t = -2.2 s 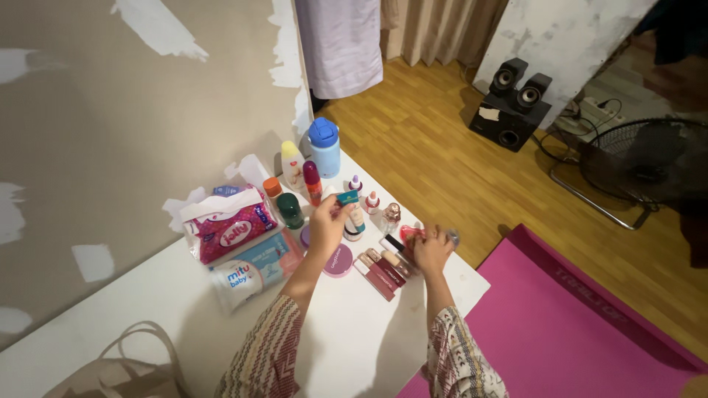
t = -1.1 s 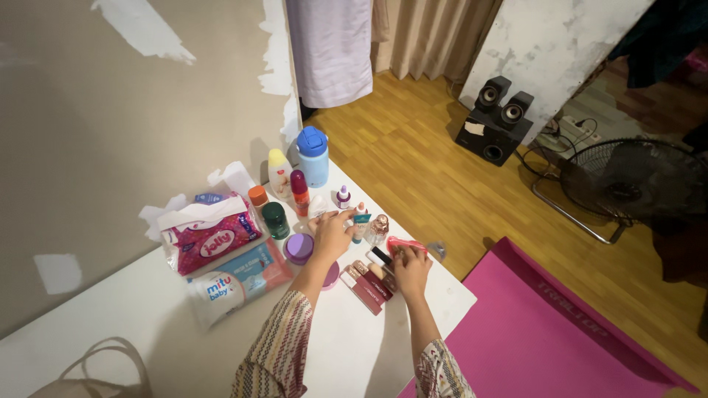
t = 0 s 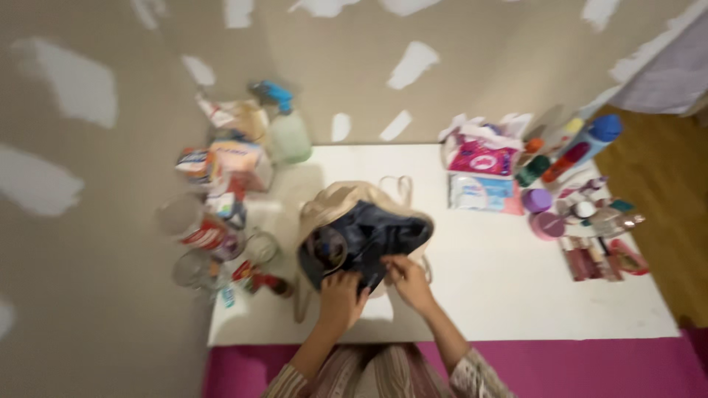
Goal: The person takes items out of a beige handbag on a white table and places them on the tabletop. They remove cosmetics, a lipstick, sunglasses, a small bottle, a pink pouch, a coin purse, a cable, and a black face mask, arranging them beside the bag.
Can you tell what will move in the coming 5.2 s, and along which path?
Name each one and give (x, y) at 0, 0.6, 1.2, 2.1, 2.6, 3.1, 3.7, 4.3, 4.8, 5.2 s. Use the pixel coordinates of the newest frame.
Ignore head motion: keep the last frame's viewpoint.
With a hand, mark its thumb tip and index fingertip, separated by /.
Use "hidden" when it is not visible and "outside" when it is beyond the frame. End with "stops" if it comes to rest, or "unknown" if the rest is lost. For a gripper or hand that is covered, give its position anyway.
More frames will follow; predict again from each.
black oval sunglasses: hidden hidden (410, 234) (577, 318) (573, 302) (493, 248) (489, 234) (496, 224) stops
left hand: (368, 289)/(359, 273) (347, 317)/(353, 308) (381, 252)/(368, 226) (592, 301)/(589, 286) (537, 300)/(538, 288) (466, 245)/(463, 239) (461, 241)/(458, 231) (374, 272)/(378, 269) (345, 298)/(342, 295) (345, 278)/(344, 262)
right hand: (392, 268)/(386, 263) (355, 289)/(372, 286) (437, 245)/(437, 230) (593, 312)/(599, 298) (617, 315)/(611, 308) (521, 256)/(524, 251) (513, 248)/(520, 238) (436, 252)/(431, 248) (366, 246)/(372, 226) (366, 251)/(371, 241)

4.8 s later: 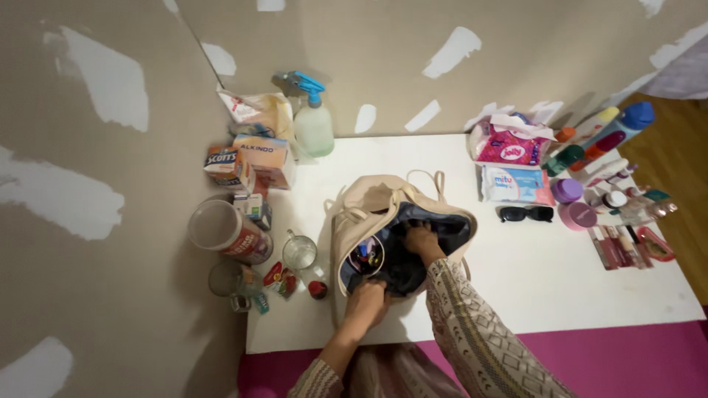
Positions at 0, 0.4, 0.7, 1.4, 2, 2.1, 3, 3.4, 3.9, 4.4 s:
beige handbag: (396, 238) (396, 237) (399, 244) (399, 244) (399, 244) (399, 244) (409, 230) (417, 234) (425, 239) (432, 244)
black rectangular sunglasses: hidden hidden (448, 237) (542, 252) (543, 246) (544, 244) (539, 236) stops
left hand: (388, 295)/(384, 292) (391, 275)/(388, 260) (437, 248)/(433, 224) (514, 251)/(508, 244) (520, 247)/(517, 248) (523, 251)/(520, 251) (346, 243)/(346, 212) (361, 252)/(368, 217) (360, 250)/(368, 218) (397, 252)/(384, 211)
right hand: (399, 239)/(403, 219) (404, 247)/(409, 236) (477, 225)/(470, 242) (578, 256)/(575, 248) (569, 247)/(575, 238) (570, 249)/(579, 239) (477, 235)/(473, 211) (454, 238)/(456, 205) (374, 252)/(374, 235) (418, 221)/(416, 211)

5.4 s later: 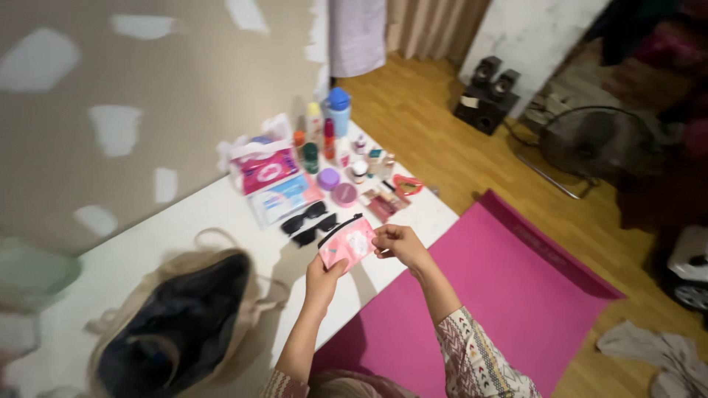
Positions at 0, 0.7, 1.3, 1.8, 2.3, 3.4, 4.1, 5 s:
pink pouch with black zipper: (347, 243) (430, 224) (432, 224) (432, 212) stops
pale pink soft pouch: hidden hidden hidden hidden hidden (163, 334) (209, 283) (409, 246)
left hand: (345, 262)/(341, 251) (419, 234)/(411, 223) (421, 233)/(414, 225) (400, 239)/(402, 233) (233, 307)/(240, 282) (150, 352)/(141, 341) (184, 284)/(187, 286) (401, 252)/(399, 239)
right hand: (376, 240)/(375, 238) (451, 219)/(449, 217) (451, 220)/(450, 217) (460, 217)/(447, 214) (317, 259)/(311, 240) (173, 325)/(159, 321) (205, 281)/(206, 269) (421, 239)/(426, 238)

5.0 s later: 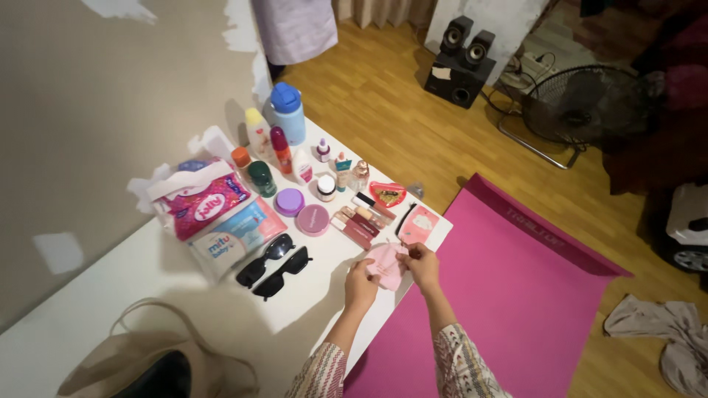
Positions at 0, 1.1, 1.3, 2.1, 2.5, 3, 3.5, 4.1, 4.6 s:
beige handbag: (144, 370) (144, 370) (144, 370) (154, 386) outside outside outside stops
red and pink patterned coin purse: hidden hidden hidden hidden hidden outside outside (320, 301) (335, 274)
left hand: (378, 276)/(373, 261) (261, 349)/(261, 327) outside outside outside outside outside (308, 317)/(303, 312) (327, 291)/(319, 281)
right hand: (400, 256)/(405, 252) (376, 292)/(372, 289) (303, 319)/(297, 314) outside outside outside outside (336, 289)/(336, 283) (349, 266)/(354, 260)

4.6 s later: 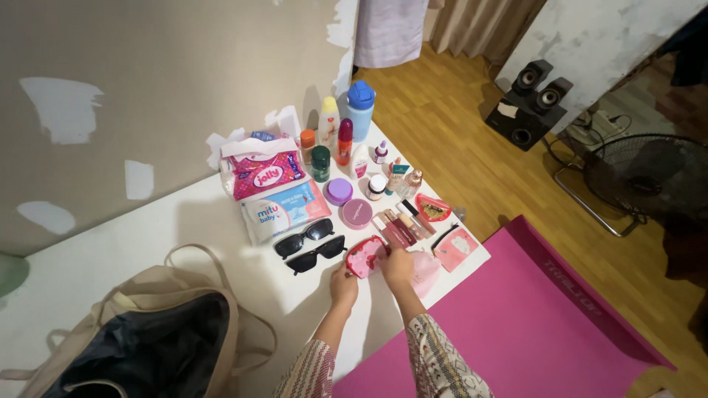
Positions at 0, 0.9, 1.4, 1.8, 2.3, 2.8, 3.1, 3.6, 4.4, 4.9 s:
beige handbag: (149, 337) (149, 337) (143, 349) (148, 350) (144, 358) (144, 358) (144, 358) (144, 358) (144, 358) (146, 346)
round black purse with red smiley: hidden hidden hidden (108, 372) (188, 347) (360, 299) (382, 299) (381, 297) (372, 292) (372, 292)
left hand: (354, 270)/(349, 260) (190, 358)/(199, 345) outside outside (169, 345)/(159, 326) (342, 308)/(336, 292) (367, 307)/(360, 294) (365, 306)/(356, 292) outside outside
right hand: (381, 253)/(386, 249) (266, 314)/(260, 307) outside/(103, 385) (122, 367)/(138, 347) (213, 325)/(212, 312) (381, 292)/(384, 284) (402, 294)/(407, 284) (402, 297)/(410, 283) (213, 339)/(207, 333) (147, 363)/(148, 357)

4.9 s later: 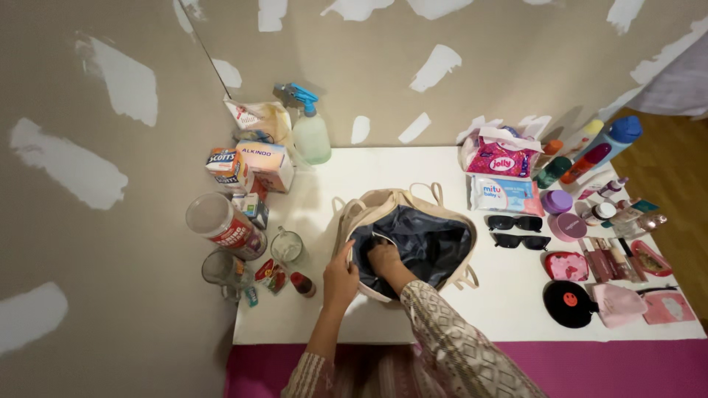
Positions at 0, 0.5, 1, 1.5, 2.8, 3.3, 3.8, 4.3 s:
beige handbag: (406, 243) (408, 247) (412, 254) (412, 254) (412, 254) (411, 249) (408, 253) (419, 258)
small bottle with blue cap: hidden (386, 244) (458, 246) (529, 278) (544, 270) stops
black and yellow keychain: hidden hidden hidden hidden hidden hidden (389, 257) (451, 260)
left hand: (352, 263)/(353, 239) (361, 262)/(358, 242) (454, 255)/(451, 241) (518, 293)/(520, 273) (458, 261)/(462, 255) (358, 269)/(359, 241) (360, 264)/(358, 243) (436, 273)/(439, 271)
right hand: (375, 259)/(375, 256) (386, 256)/(389, 243) (463, 251)/(456, 242) (531, 291)/(528, 283) (498, 272)/(493, 266) (377, 273)/(376, 267) (387, 258)/(385, 257) (468, 247)/(462, 240)

